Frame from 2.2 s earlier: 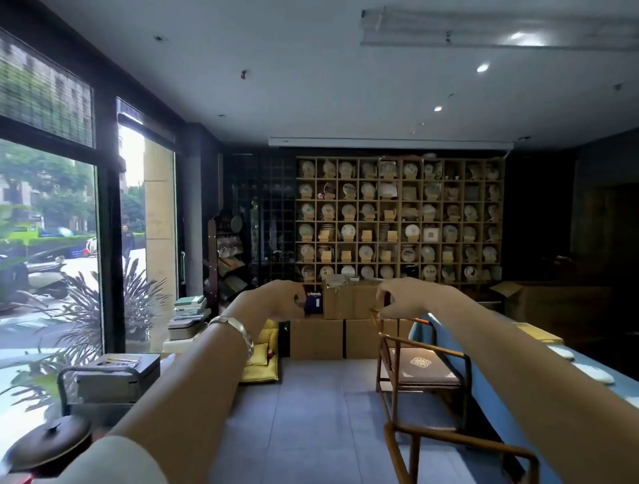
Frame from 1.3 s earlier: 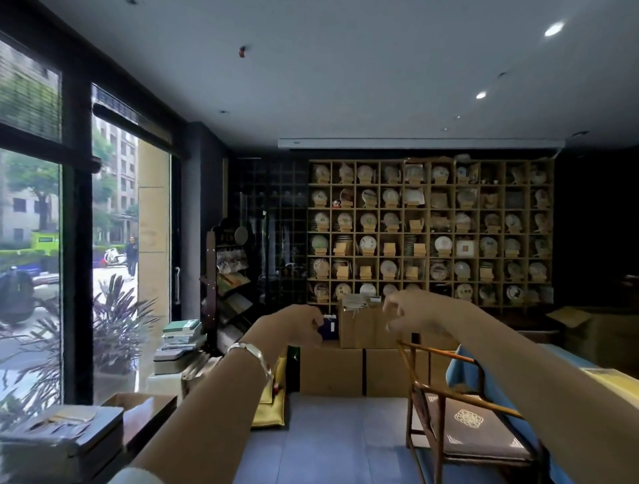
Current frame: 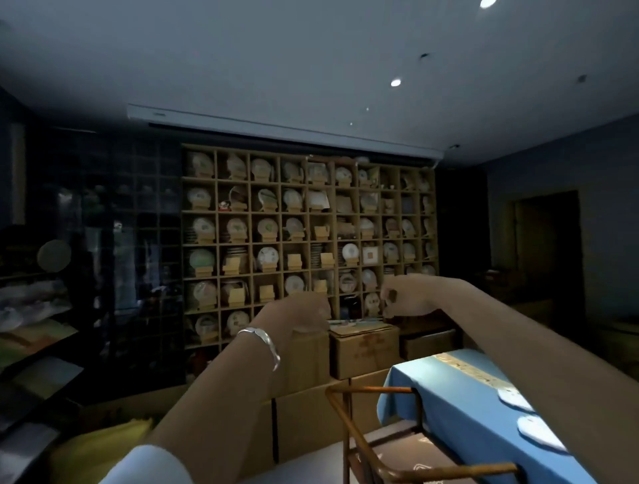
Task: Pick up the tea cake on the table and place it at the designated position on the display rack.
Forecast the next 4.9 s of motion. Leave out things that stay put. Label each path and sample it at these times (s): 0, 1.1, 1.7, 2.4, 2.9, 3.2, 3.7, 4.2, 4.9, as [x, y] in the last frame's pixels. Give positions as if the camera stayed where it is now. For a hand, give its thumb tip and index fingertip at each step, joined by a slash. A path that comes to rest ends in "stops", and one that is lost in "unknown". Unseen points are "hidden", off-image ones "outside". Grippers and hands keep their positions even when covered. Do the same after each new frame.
left hand: [330, 325]/[327, 310] [554, 306]/[563, 297] outside outside outside outside outside outside outside
right hand: [380, 312]/[382, 301] [590, 308]/[603, 300] outside outside outside outside outside outside outside

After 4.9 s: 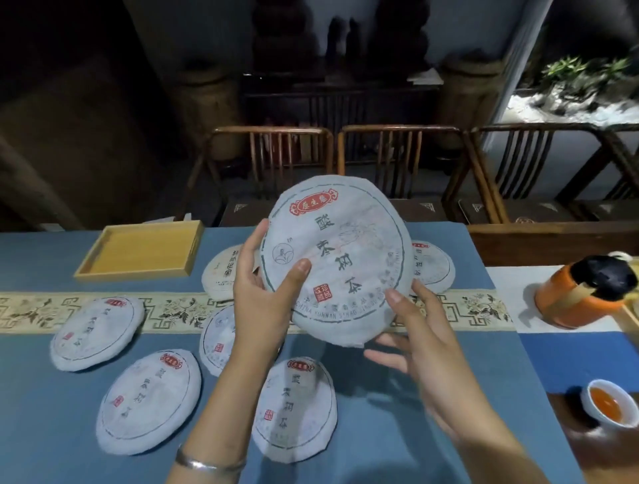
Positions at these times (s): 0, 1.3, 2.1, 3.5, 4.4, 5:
white paper-wrapped tea cake with red label: [335, 259] [108, 383] hidden hidden hidden hidden
left hand: [309, 260]/[271, 221] [76, 445]/outside unknown
right hand: [391, 296]/[400, 270] [262, 324]/[240, 245] unknown

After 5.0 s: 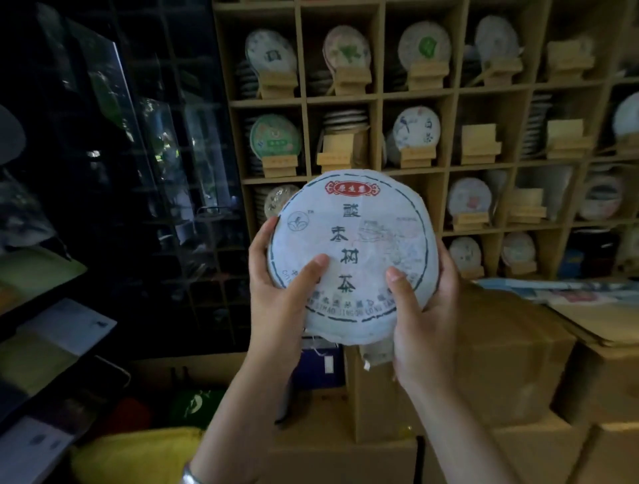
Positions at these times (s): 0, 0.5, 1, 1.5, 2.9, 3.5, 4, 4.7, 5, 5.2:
white paper-wrapped tea cake with red label: [352, 256] [385, 189] [380, 161] [380, 157] [412, 140] [437, 118] [429, 125] [409, 127] [404, 132] [398, 137]
wooden tea cake stand: [336, 151] [336, 151] [336, 151] [335, 153] [356, 154] [399, 164] [397, 165] [393, 170] [393, 174] [391, 178]
left hand: [324, 255]/[281, 216] [320, 194]/[321, 190] [322, 167]/[321, 162] [332, 160]/[319, 153] [355, 158]/[342, 152] [388, 163]/[385, 156] [386, 163]/[384, 155] [381, 163]/[379, 157] [380, 166]/[380, 160] [380, 171]/[380, 159]
right hand: [390, 267]/[427, 234] [408, 193]/[431, 177] [395, 161]/[417, 148] [393, 157]/[413, 147] [426, 142]/[446, 133] [450, 123]/[475, 112] [442, 129]/[465, 117] [423, 134]/[441, 123] [417, 138]/[427, 130] [418, 138]/[416, 135]

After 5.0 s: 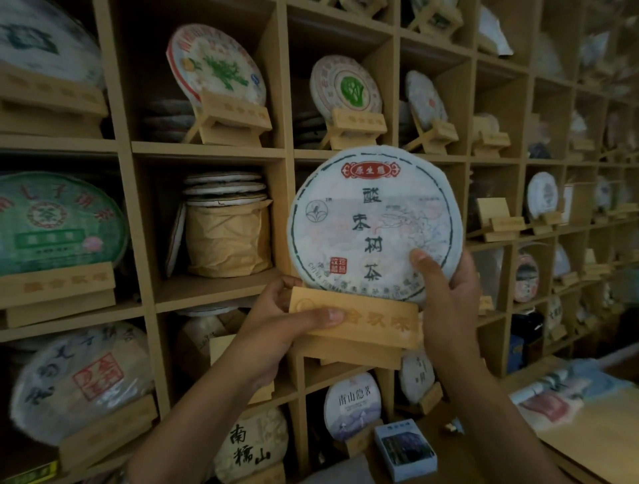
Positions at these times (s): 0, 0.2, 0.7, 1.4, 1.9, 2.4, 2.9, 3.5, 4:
white paper-wrapped tea cake with red label: [374, 230] [369, 242] [376, 252] [366, 266] [355, 259] [293, 244] [213, 202] [207, 208] [207, 208]
wooden tea cake stand: [355, 322] [354, 334] [358, 342] [356, 360] [344, 350] [298, 330] [223, 274] [215, 265] [216, 261]
left hand: [337, 326]/[318, 285] [340, 341]/[321, 286] [343, 347]/[318, 302] [344, 367]/[314, 306] [331, 357]/[308, 310] [288, 334]/[265, 291] [214, 272]/[187, 247] [211, 265]/[189, 247] [212, 259]/[190, 245]
right hand: [416, 248]/[429, 228] [424, 249]/[413, 241] [436, 242]/[429, 236] [401, 217]/[386, 212] [391, 216]/[383, 216] [348, 200]/[345, 197] [262, 204]/[270, 181] [246, 208]/[255, 187] [243, 209]/[251, 189]

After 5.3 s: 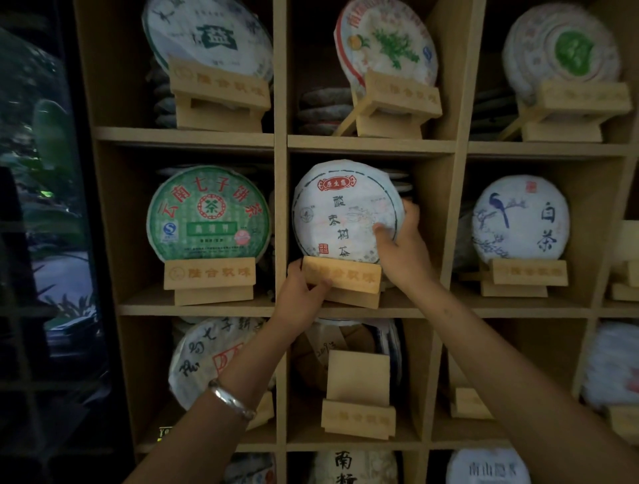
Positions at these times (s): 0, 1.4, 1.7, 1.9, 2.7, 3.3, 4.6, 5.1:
left hand: [328, 277]/[304, 258] [379, 322]/[370, 333] [468, 344]/[460, 353] [584, 403]/[567, 406] unknown
right hand: [380, 222]/[397, 198] [447, 264]/[456, 235] [536, 304]/[546, 271] outside unknown

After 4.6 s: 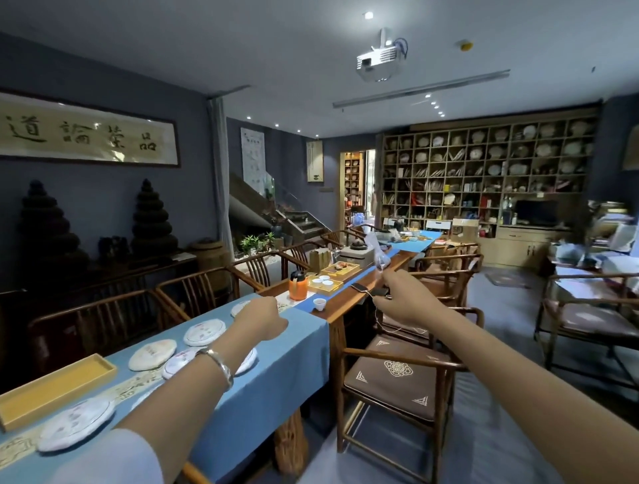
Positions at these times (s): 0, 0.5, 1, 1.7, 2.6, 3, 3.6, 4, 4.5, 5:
white paper-wrapped tea cake with red label: [244, 309] [244, 309] [244, 309] [244, 309] [244, 309] [244, 309] [247, 309] [250, 286] [246, 238] [221, 230]
left hand: [282, 318]/[273, 320] [292, 277]/[289, 279] [278, 267]/[274, 267] [237, 257]/[233, 256] [235, 264]/[230, 264] [232, 290]/[226, 291] [240, 304]/[234, 310] [243, 281]/[238, 282] [243, 234]/[231, 232] [219, 227]/[197, 225]
right hand: [372, 296]/[375, 286] [348, 257]/[349, 249] [325, 249]/[326, 243] [268, 243]/[269, 239] [256, 257]/[257, 254] [257, 286]/[260, 284] [253, 305]/[259, 304] [257, 285]/[262, 283] [255, 238]/[257, 234] [234, 225]/[231, 225]

